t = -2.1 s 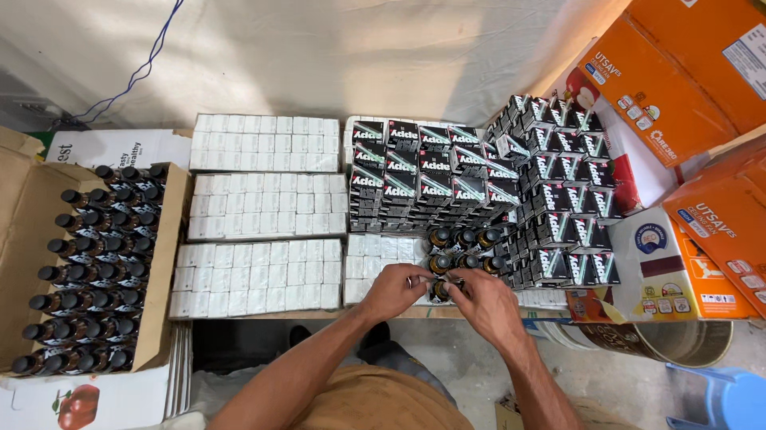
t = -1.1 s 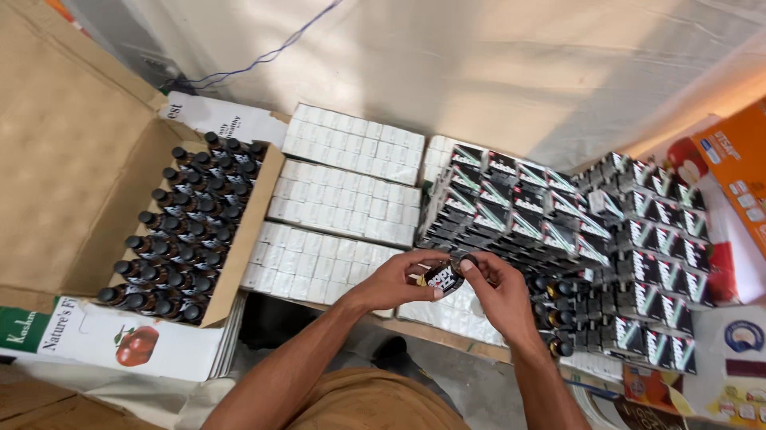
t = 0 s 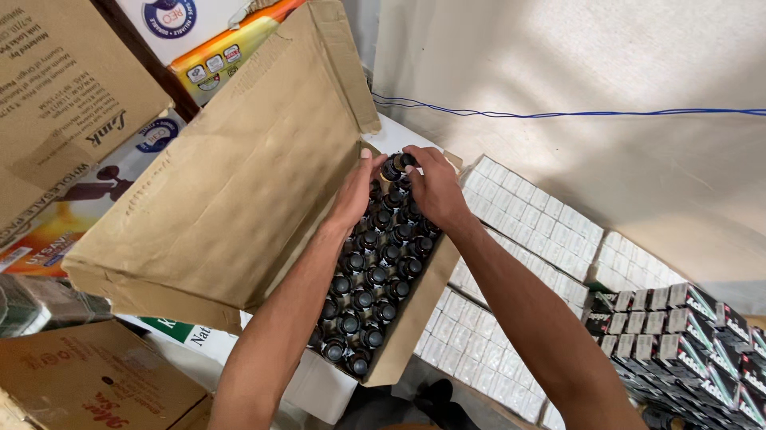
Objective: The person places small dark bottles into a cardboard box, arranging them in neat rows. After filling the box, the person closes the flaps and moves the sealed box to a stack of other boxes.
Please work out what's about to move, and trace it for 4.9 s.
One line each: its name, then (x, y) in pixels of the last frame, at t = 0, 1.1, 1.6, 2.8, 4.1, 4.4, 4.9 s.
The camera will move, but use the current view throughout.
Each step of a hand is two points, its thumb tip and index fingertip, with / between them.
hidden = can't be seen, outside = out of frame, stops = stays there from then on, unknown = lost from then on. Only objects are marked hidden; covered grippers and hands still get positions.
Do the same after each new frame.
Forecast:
small dark bottle: hidden hidden hidden outside (317, 326) (271, 290) (262, 283)
left hand: (364, 149)/(386, 155) (396, 164)/(399, 152) (505, 285)/(508, 275) outside (282, 379)/(271, 348) (253, 376)/(246, 349) (223, 369)/(239, 333)
right hand: (410, 167)/(406, 148) (416, 171)/(412, 154) (526, 315)/(523, 297) outside (335, 353)/(326, 332) (271, 307)/(265, 289) (251, 297)/(240, 286)

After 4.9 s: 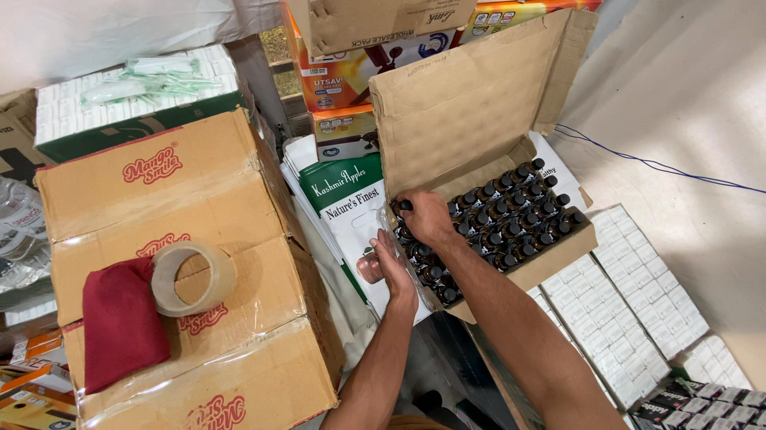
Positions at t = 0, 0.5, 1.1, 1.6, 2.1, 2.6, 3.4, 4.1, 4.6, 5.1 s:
small dark bottle: outside outside outside outside outside outside (579, 374) (442, 198) (415, 196) (415, 197)
left hand: (369, 240)/(376, 229) (372, 243)/(374, 232) (502, 289)/(509, 285) outside outside outside (598, 383)/(594, 372) (398, 223)/(404, 206) (379, 220)/(382, 210) (384, 228)/(391, 215)
right hand: (402, 208)/(397, 196) (404, 211)/(397, 195) (527, 296)/(526, 279) outside outside outside (661, 407)/(647, 411) (461, 199)/(469, 186) (421, 197)/(425, 185) (425, 197)/(424, 182)

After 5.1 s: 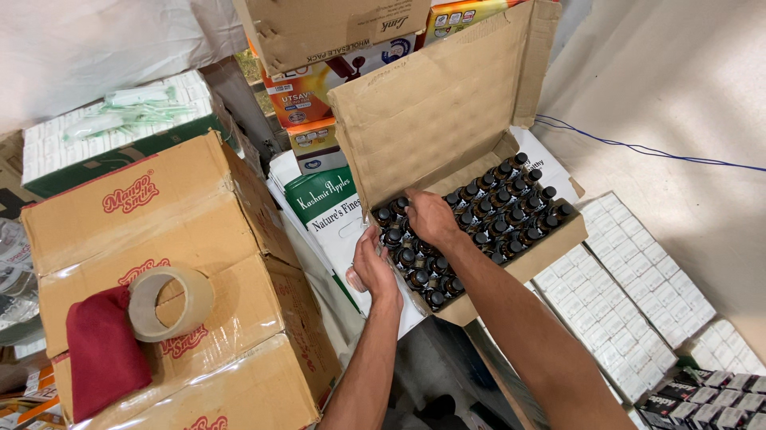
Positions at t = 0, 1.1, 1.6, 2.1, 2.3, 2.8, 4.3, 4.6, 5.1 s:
small dark bottle: outside outside outside outside outside outside (420, 195) stops
left hand: (367, 240)/(374, 226) outside/(609, 406) outside outside outside outside (388, 201)/(402, 204) (390, 205)/(404, 203) (420, 218)/(426, 213)
right hand: (408, 206)/(406, 190) outside outside outside outside outside (421, 197)/(424, 186) (419, 197)/(422, 185) (448, 204)/(448, 186)

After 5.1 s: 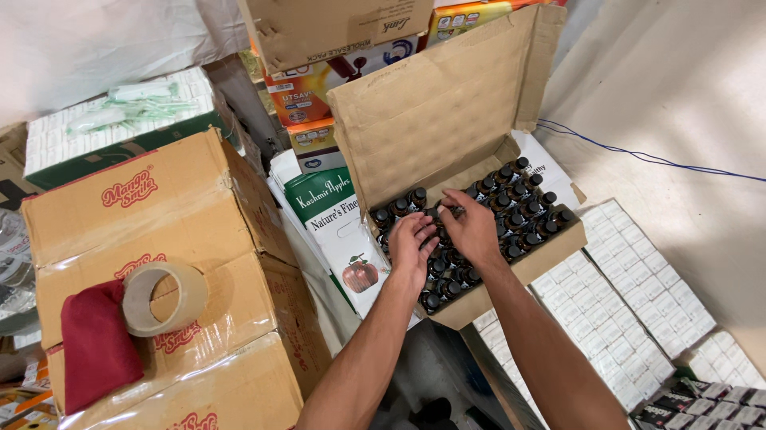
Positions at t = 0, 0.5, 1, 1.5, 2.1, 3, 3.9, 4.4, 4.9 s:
small dark bottle: outside outside outside outside outside (562, 338) (448, 183) (437, 187) (436, 184)
left hand: (417, 221)/(423, 215) (520, 301)/(535, 292) outside outside outside (551, 311)/(557, 332) (411, 159)/(433, 185) (400, 173)/(420, 183) (425, 181)/(435, 179)
right hand: (444, 208)/(445, 189) (547, 336)/(550, 318) outside outside outside (600, 362)/(615, 339) (457, 187)/(461, 171) (439, 188)/(436, 175) (467, 186)/(466, 172)

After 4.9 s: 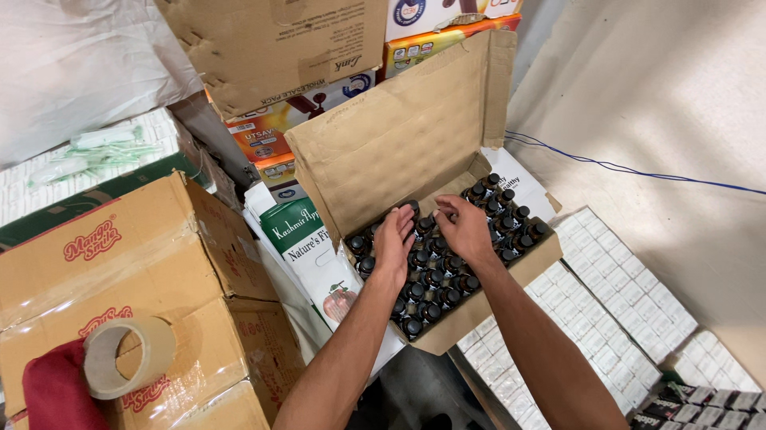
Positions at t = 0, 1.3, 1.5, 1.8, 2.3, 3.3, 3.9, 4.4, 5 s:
small dark bottle: outside outside outside outside outside (477, 247) (432, 190) stops
left hand: (396, 209)/(408, 204) outside outside outside outside (465, 249)/(457, 243) (399, 184)/(418, 194) (394, 195)/(420, 198) (475, 238)/(486, 230)
right hand: (439, 210)/(437, 196) outside outside outside outside (491, 253)/(496, 230) (434, 191)/(434, 174) (430, 193)/(431, 180) (492, 244)/(491, 230)

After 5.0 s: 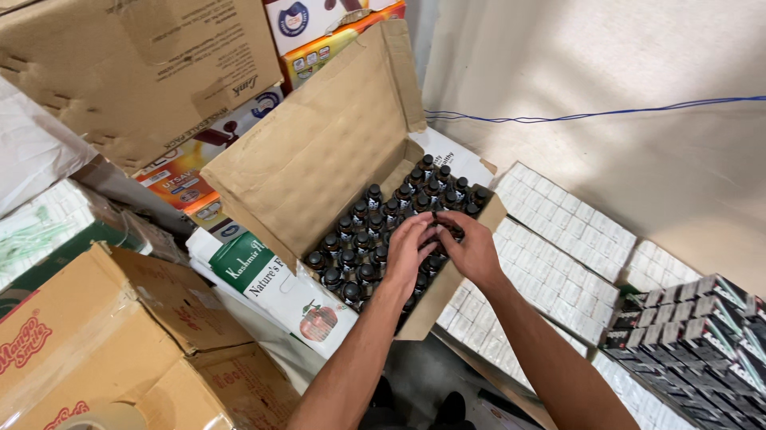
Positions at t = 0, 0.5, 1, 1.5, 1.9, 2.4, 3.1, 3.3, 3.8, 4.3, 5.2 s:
small dark bottle: outside outside outside outside outside (622, 380) (471, 252) (442, 212) (390, 168) (385, 178) (390, 179)
left hand: (425, 223)/(432, 213) (550, 315)/(556, 303) outside outside outside (627, 389)/(618, 376) (458, 257)/(455, 248) (429, 215)/(422, 206) (360, 161)/(372, 175) (352, 177)/(369, 179) (430, 237)/(430, 222)
right hand: (441, 225)/(437, 212) (581, 355)/(580, 337) outside outside outside (664, 401)/(672, 389) (483, 268)/(494, 250) (453, 218)/(460, 199) (392, 166)/(393, 152) (384, 180)/(383, 169) (443, 246)/(450, 220)

